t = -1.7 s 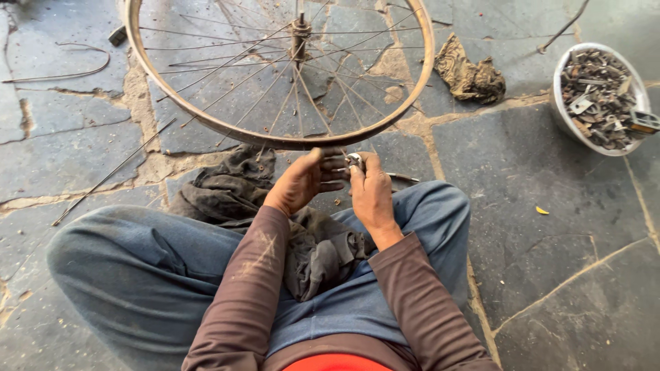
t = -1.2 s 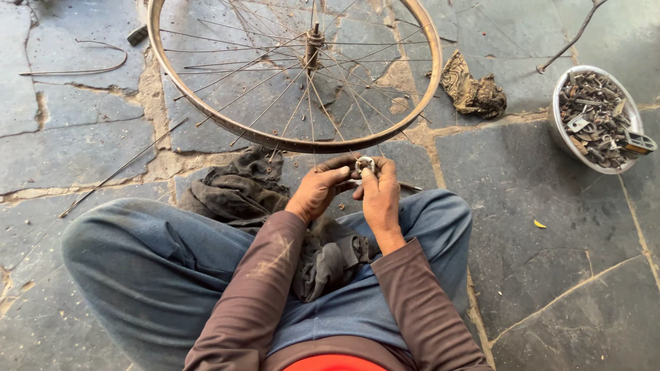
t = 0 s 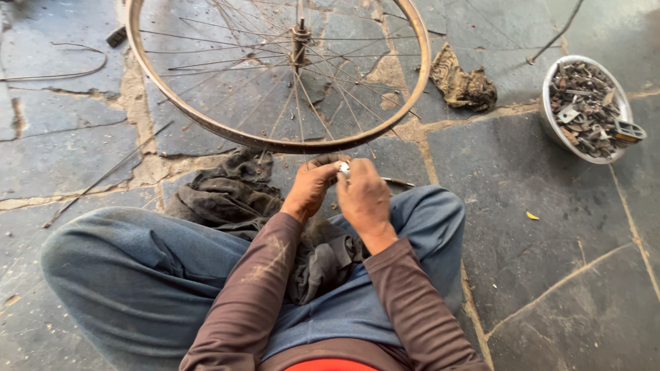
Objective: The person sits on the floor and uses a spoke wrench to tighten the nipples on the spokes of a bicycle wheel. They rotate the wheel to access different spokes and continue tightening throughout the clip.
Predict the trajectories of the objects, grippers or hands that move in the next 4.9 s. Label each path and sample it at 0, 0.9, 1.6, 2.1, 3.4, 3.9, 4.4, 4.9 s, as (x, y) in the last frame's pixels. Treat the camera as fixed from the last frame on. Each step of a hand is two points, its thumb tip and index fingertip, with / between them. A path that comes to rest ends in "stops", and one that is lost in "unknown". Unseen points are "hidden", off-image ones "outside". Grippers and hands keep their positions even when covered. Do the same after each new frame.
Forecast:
left hand: (339, 163)/(346, 160) (325, 157)/(339, 155) (327, 159)/(338, 156) (323, 159)/(333, 156) stops
right hand: (339, 177)/(351, 172) (354, 170)/(349, 163) (347, 173)/(343, 166) (344, 172)/(345, 170) (345, 178)/(341, 171) (342, 171)/(340, 165) (348, 181)/(342, 175) (336, 177)/(341, 161)

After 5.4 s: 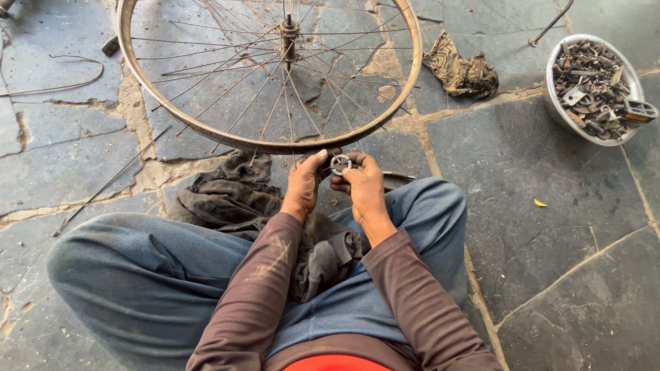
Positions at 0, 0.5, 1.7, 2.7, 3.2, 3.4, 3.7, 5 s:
right hand: (346, 169)/(346, 157) (349, 171)/(343, 166) (343, 167)/(342, 157) (342, 166)/(339, 158) (345, 170)/(343, 162) (346, 174)/(342, 170) (341, 168)/(334, 163) (347, 165)/(343, 162)

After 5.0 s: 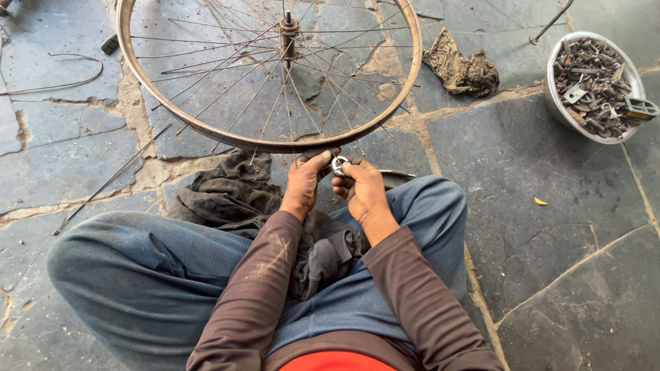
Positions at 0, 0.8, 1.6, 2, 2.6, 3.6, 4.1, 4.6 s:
left hand: (325, 153)/(331, 150) (330, 157)/(335, 151) (339, 159)/(351, 153) (335, 156)/(349, 153) (329, 157)/(345, 156) (303, 145)/(312, 160) (305, 144)/(315, 158) (312, 148)/(317, 157)
right hand: (348, 164)/(344, 160) (345, 167)/(342, 163) (370, 155)/(346, 170) (359, 152)/(340, 178) (332, 175)/(341, 170) (347, 158)/(342, 157) (341, 167)/(343, 153) (341, 167)/(342, 159)

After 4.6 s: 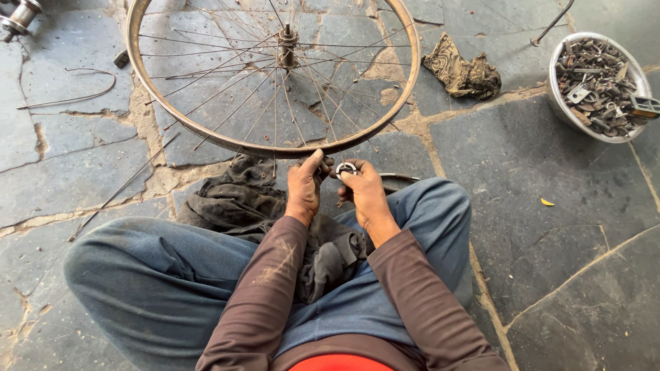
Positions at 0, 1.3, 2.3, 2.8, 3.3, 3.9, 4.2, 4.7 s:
round silver spoke wrench: (346, 171) (353, 167) (352, 171) (361, 177) (358, 171) (357, 158) stops
left hand: (316, 153)/(322, 163) (345, 160)/(352, 157) (337, 157)/(349, 158) (329, 156)/(336, 159) (288, 139)/(312, 149) stops
right hand: (345, 172)/(346, 164) (373, 156)/(342, 180) (350, 171)/(347, 165) (361, 171)/(361, 160) (363, 165)/(358, 159) (363, 160)/(361, 151) (361, 161)/(360, 149) (361, 164)/(360, 155)

